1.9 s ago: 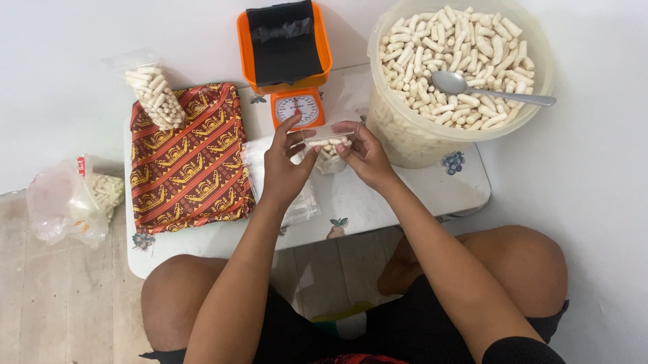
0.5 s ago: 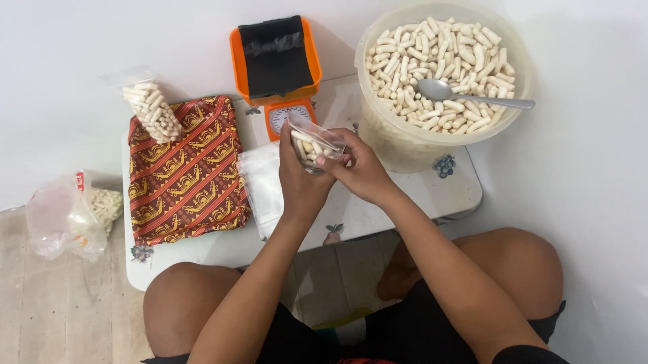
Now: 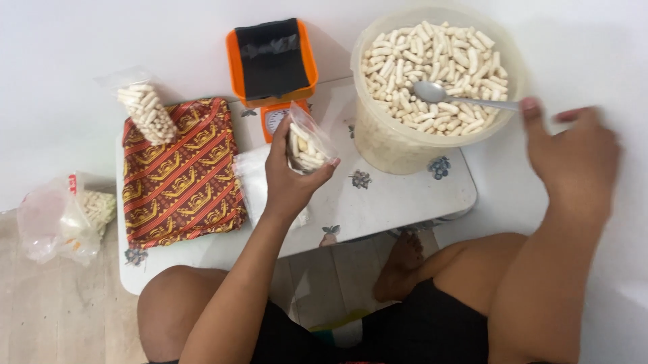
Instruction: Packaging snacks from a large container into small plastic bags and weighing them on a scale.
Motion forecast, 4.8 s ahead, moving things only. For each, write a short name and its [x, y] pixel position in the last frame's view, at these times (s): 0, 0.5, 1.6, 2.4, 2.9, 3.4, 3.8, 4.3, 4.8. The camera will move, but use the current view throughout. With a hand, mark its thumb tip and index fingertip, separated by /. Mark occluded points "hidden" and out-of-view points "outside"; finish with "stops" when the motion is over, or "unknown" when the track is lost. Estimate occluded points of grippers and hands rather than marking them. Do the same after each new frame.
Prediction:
small clear zip bag of snack sticks: [308, 145] [320, 152] [318, 153] [321, 153] [326, 154] [341, 162] [332, 156] stops
metal spoon: [462, 99] [465, 95] [462, 81] [467, 92] [476, 90] [417, 108] [388, 121] [381, 129] [391, 124]
left hand: [335, 164]/[289, 116] [350, 173]/[305, 118] [345, 179]/[305, 122] [347, 179]/[307, 122] [352, 179]/[314, 120] [364, 186]/[329, 126] [360, 177]/[318, 119] stops
right hand: [527, 100]/[560, 125] [511, 91]/[521, 117] [489, 62]/[471, 70] [509, 69]/[485, 75] [522, 62]/[498, 71] [456, 79]/[434, 77] [409, 105]/[398, 103] [400, 127]/[389, 125] [429, 119]/[413, 114]

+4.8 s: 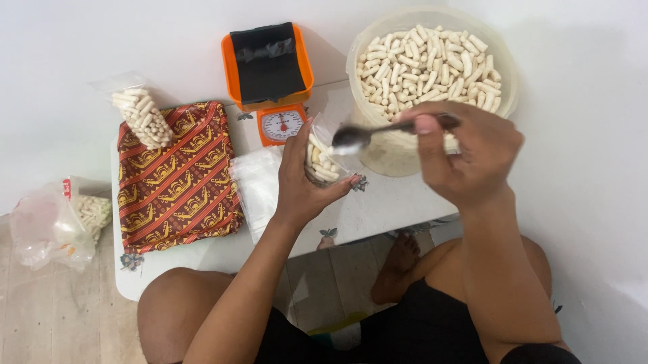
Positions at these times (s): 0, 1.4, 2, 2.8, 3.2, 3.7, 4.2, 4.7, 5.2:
metal spoon: [387, 128] [383, 130] [379, 137] [384, 128] [386, 137] [434, 107] [471, 102] [465, 107] [465, 107]
left hand: [358, 181]/[311, 120] [360, 184]/[313, 120] [360, 182]/[313, 119] [360, 181]/[311, 117] [361, 183]/[312, 118] [361, 186]/[315, 126] [349, 173]/[299, 138] [350, 182]/[300, 151] [300, 171]/[304, 162]
right hand: [424, 124]/[408, 118] [412, 122]/[396, 121] [402, 121]/[391, 130] [419, 118]/[400, 123] [414, 123]/[400, 131] [491, 90]/[460, 87] [507, 95]/[514, 125] [383, 177]/[378, 186] [339, 158]/[331, 153]

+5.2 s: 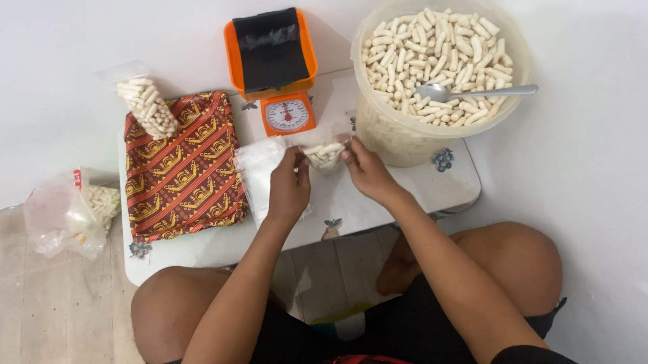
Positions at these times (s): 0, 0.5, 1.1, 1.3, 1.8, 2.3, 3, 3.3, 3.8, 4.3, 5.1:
small clear zip bag of snack sticks: [324, 157] [324, 152] [322, 154] [320, 149] [327, 156] [326, 170] [324, 166] [317, 158] [323, 155] [320, 154] [255, 19]
left hand: [304, 161]/[308, 152] [312, 162]/[308, 143] [321, 165]/[311, 139] [321, 162]/[308, 139] [322, 147]/[321, 141] [323, 132]/[320, 130] [320, 137]/[316, 132] [308, 130]/[306, 125] [310, 157]/[309, 142] [320, 168]/[308, 146] [256, 30]/[241, 2]
right hand: [344, 148]/[336, 143] [340, 153]/[337, 134] [331, 161]/[332, 135] [329, 159]/[335, 129] [331, 140]/[328, 136] [325, 126]/[325, 131] [325, 127]/[325, 128] [312, 134]/[313, 127] [326, 152]/[326, 126] [324, 165]/[330, 138] [268, 36]/[272, 5]

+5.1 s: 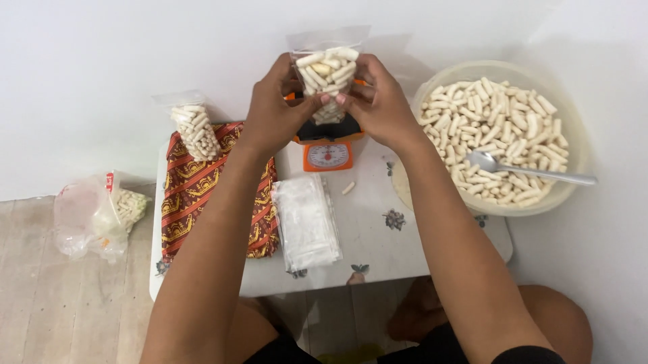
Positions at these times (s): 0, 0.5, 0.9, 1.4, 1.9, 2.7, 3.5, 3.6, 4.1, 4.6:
small clear zip bag of snack sticks: [328, 79] [328, 81] [328, 77] [331, 83] [335, 83] [335, 89] [335, 89] [335, 89] [335, 87] [333, 64]
left hand: [330, 93]/[318, 64] [331, 102]/[312, 57] [326, 104]/[311, 56] [324, 109]/[316, 70] [329, 108]/[316, 64] [298, 171]/[257, 120] [308, 206]/[283, 174] [309, 206]/[284, 174] [321, 91]/[291, 48] [345, 62]/[330, 22]
right hand: [337, 94]/[343, 66] [336, 95]/[344, 70] [337, 96]/[352, 54] [339, 96]/[348, 65] [341, 93]/[363, 47] [385, 151]/[408, 117] [377, 195]/[388, 171] [379, 194]/[388, 171] [346, 81]/[365, 42] [343, 53]/[343, 27]

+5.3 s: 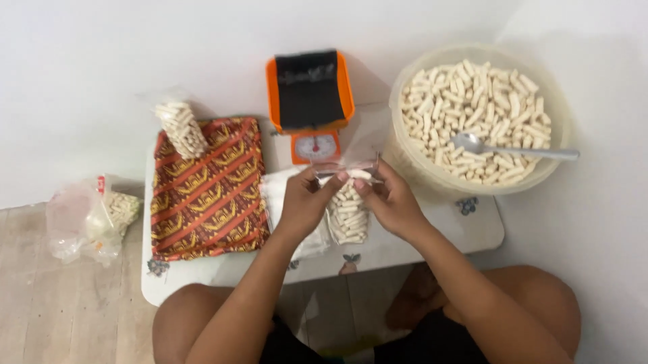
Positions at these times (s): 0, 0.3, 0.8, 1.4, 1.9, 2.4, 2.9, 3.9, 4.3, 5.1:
small clear zip bag of snack sticks: [348, 202] [353, 207] [356, 214] [364, 215] [361, 215] [361, 209] [361, 213] [360, 204] [363, 206] [160, 135]
left hand: [346, 171]/[344, 165] [360, 184]/[357, 179] [357, 183]/[355, 179] [365, 191]/[362, 186] [355, 189]/[352, 186] [356, 183]/[356, 177] [359, 186]/[360, 184] [343, 177]/[349, 175] [344, 177]/[349, 174] [253, 151]/[236, 123]
right hand: [356, 179]/[353, 167] [364, 177]/[362, 178] [367, 176]/[361, 177] [368, 182]/[363, 184] [371, 178]/[369, 181] [370, 175]/[365, 176] [373, 174]/[367, 176] [364, 170]/[364, 171] [372, 168]/[371, 168] [273, 96]/[264, 88]

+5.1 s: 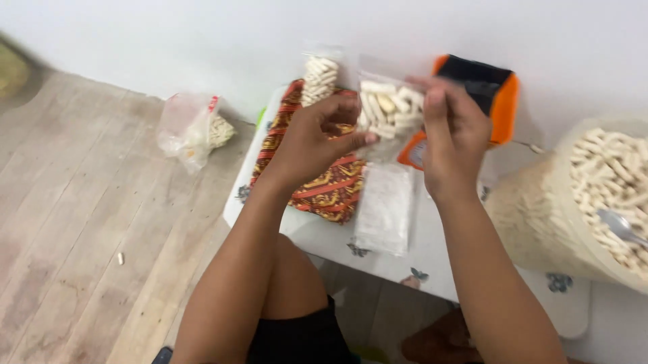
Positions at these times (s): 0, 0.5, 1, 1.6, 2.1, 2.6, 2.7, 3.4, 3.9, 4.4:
small clear zip bag of snack sticks: [389, 111] [288, 72] [289, 74] [293, 77] [495, 154] stops
metal spoon: [626, 229] [626, 229] [626, 229] [626, 229] [626, 229] [560, 147] [558, 148] outside outside outside
left hand: [375, 141]/[361, 108] [305, 96]/[292, 86] [296, 101]/[292, 88] [300, 104]/[290, 88] [295, 101]/[285, 90] [444, 233]/[443, 237] [446, 249]/[441, 252] [507, 282]/[494, 285] [529, 304]/[515, 305] [523, 298]/[511, 299]
right hand: [437, 91]/[417, 79] [316, 95]/[326, 79] [316, 101]/[326, 83] [317, 103]/[332, 85] [339, 165]/[337, 135] [610, 150]/[627, 159] [622, 149]/[629, 162] outside outside outside

